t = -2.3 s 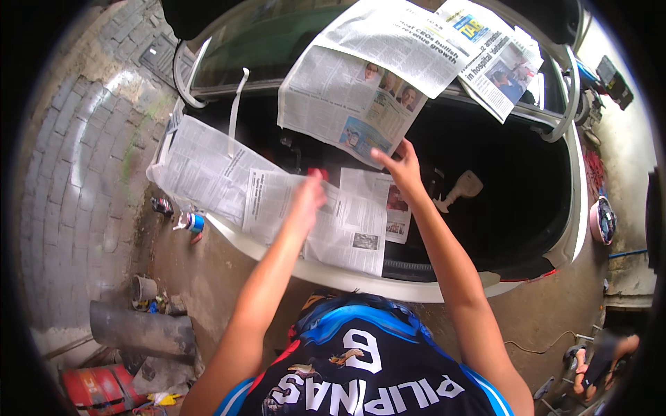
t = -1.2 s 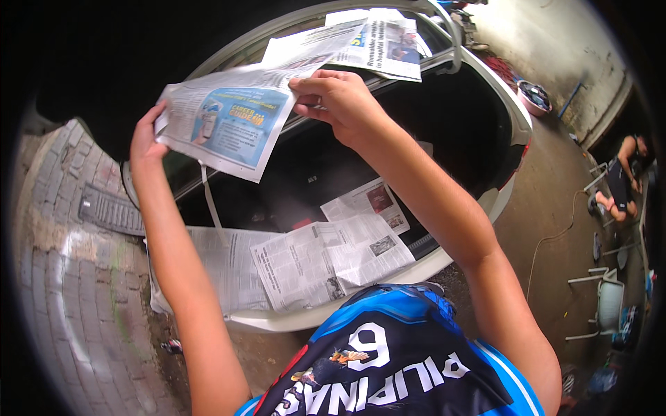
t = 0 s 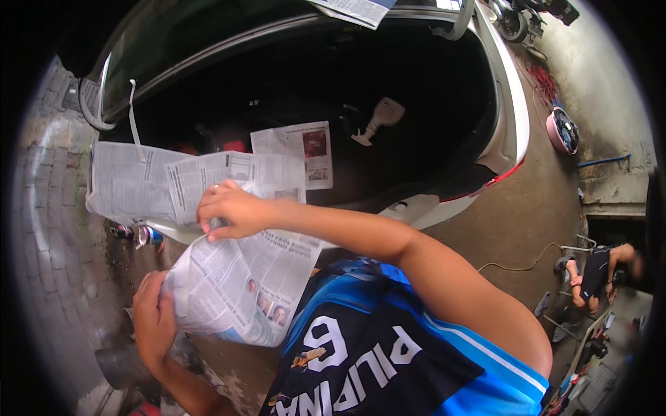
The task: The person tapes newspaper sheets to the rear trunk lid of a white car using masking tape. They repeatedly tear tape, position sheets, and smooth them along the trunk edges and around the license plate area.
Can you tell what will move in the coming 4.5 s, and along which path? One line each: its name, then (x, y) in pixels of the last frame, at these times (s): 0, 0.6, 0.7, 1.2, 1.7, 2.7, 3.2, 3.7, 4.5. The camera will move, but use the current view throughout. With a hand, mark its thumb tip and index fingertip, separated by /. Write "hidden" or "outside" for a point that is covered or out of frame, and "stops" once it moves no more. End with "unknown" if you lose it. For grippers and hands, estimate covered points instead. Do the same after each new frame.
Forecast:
newspaper sheet with portraits, blue ad and taped edge: (241, 281) (284, 348) (308, 360) (339, 381) (435, 310) (411, 131) (349, 146) (347, 143) (362, 147)
left hand: (167, 295)/(169, 278) (266, 370)/(236, 359) (269, 390)/(258, 380) outside/(262, 409) (387, 306)/(370, 273) (378, 226)/(370, 227) (390, 205)/(368, 208) (392, 199)/(373, 200) (412, 198)/(385, 203)
right hand: (215, 241)/(207, 229) (285, 310)/(284, 301) (308, 324)/(306, 316) (382, 294)/(380, 287) (443, 264)/(443, 256) (269, 138)/(258, 137) (272, 215)/(268, 207) (274, 213)/(270, 207) (282, 214)/(279, 207)

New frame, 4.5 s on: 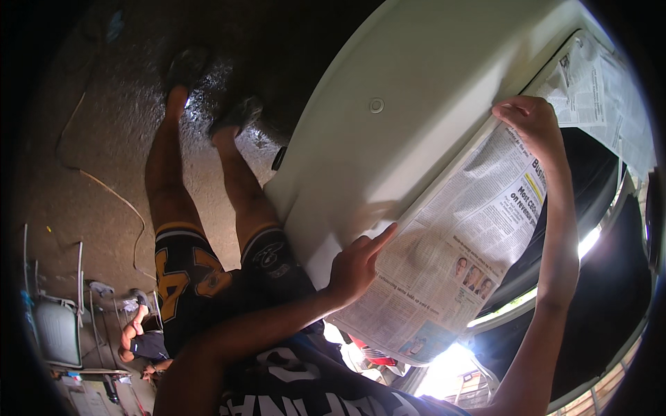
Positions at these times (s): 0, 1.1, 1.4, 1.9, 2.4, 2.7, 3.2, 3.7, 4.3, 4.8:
newspaper sheet with portraits, blue ad and taped edge: (453, 239) (446, 237) (443, 239) (442, 237) (439, 238) (439, 239) (439, 238) (438, 240) (438, 240) (437, 247)
right hand: (498, 111)/(500, 113) (516, 98)/(520, 92) (464, 171)/(457, 162) (516, 105)/(522, 102) (516, 99)/(520, 99) (510, 97)/(514, 99) (510, 95)/(510, 94) (514, 94)/(515, 86) (469, 132)/(463, 132) (419, 218)/(411, 213)

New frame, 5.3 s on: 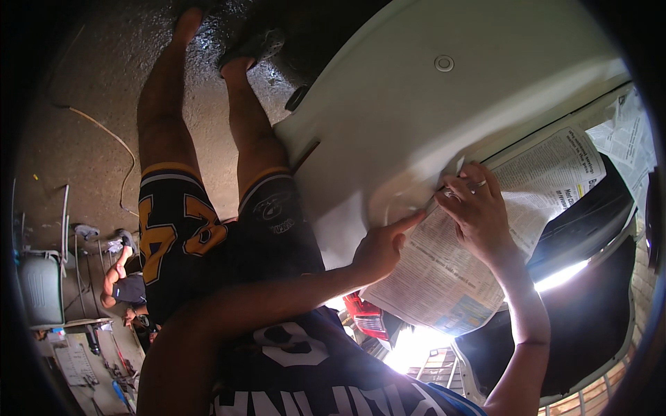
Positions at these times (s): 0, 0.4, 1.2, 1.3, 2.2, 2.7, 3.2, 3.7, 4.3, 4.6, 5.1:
newspaper sheet with portraits, blue ad and taped edge: (463, 237) (478, 229) (482, 232) (479, 236) (473, 226) (479, 228) (480, 227) (481, 227) (481, 231) (484, 225) (482, 212)
left hand: (402, 235)/(423, 210) (401, 239)/(420, 215) (402, 248)/(409, 215) (404, 249)/(413, 217) (399, 251)/(416, 219) (407, 251)/(421, 220) (404, 247)/(401, 244) (400, 243)/(392, 252) (394, 245)/(385, 248) (399, 224)/(397, 213) (411, 212)/(405, 216)
right hand: (452, 201)/(445, 197) (441, 208)/(437, 204) (452, 208)/(445, 199) (464, 200)/(448, 194) (467, 194)/(458, 193) (442, 218)/(431, 210) (440, 219)/(432, 213) (436, 223)/(432, 218) (440, 224)/(431, 220) (440, 225)/(431, 221) (433, 256)/(438, 253)

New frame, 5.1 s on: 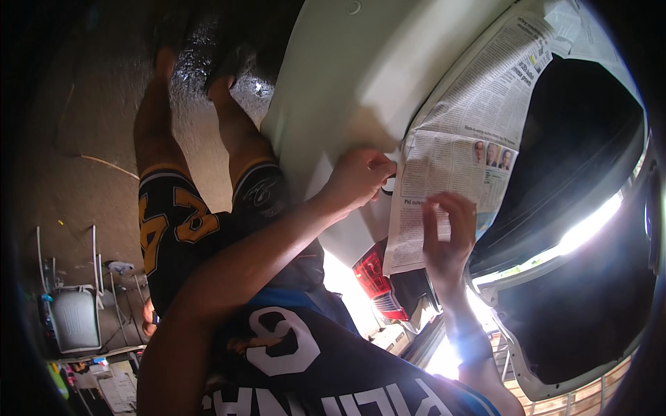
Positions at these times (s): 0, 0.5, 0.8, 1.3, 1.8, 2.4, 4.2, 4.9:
newspaper sheet with portraits, blue ad and taped edge: (468, 144) (462, 139) (462, 136) (461, 136) (459, 135) (458, 135) (497, 156) (470, 170)
left hand: (394, 168)/(392, 176) (396, 169)/(389, 171) (390, 166)/(382, 170) (387, 169)/(383, 171) (392, 177)/(387, 182) (394, 161)/(388, 164) (399, 192)/(409, 155) (405, 201)/(411, 154)
right hand: (427, 208)/(430, 202) (407, 172)/(414, 171) (404, 166)/(410, 170) (406, 165)/(413, 169) (404, 169)/(412, 170) (405, 169)/(413, 169) (534, 267)/(550, 252) (428, 143)/(404, 137)

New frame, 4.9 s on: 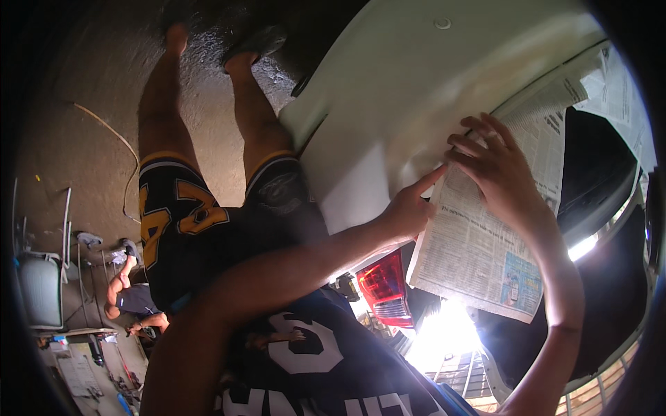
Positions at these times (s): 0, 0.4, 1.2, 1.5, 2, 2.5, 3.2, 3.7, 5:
newspaper sheet with portraits, blue ad and taped edge: (499, 192) (498, 187) (505, 193) (502, 188) (502, 182) (501, 180) (525, 205) (525, 205) (499, 184)
left hand: (432, 212)/(441, 169) (430, 212)/(442, 172) (434, 218)/(444, 192) (431, 237)/(439, 206) (431, 242)/(439, 203) (434, 257)/(436, 219) (344, 198)/(348, 185) (419, 172)/(428, 162) (450, 187)/(460, 188)
right hand: (471, 162)/(453, 153) (461, 170)/(450, 163) (461, 187)/(447, 180) (460, 192)/(450, 186) (455, 199)/(448, 196) (456, 207)/(447, 205) (406, 265)/(424, 275) (407, 225)/(414, 232) (438, 253)/(436, 263)

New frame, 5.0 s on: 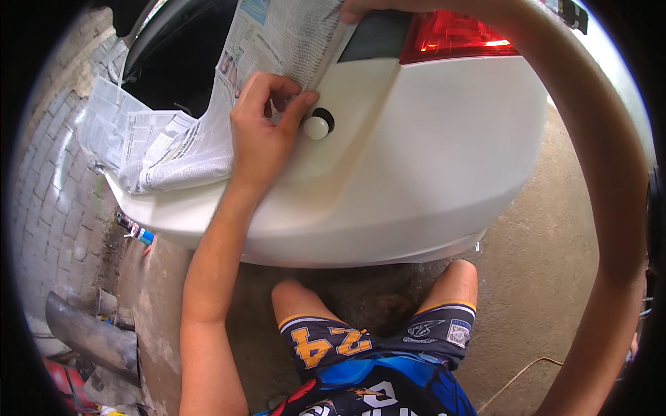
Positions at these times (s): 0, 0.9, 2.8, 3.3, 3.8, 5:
newspaper sheet with portraits, blue ad and taped edge: (239, 94) (238, 97) (241, 118) (270, 106) (246, 114) (282, 111)
left hand: (312, 98)/(294, 97) (316, 82)/(298, 78) (203, 184)/(191, 152) (166, 183)/(141, 163) (183, 178)/(154, 154) (172, 209)/(150, 194)

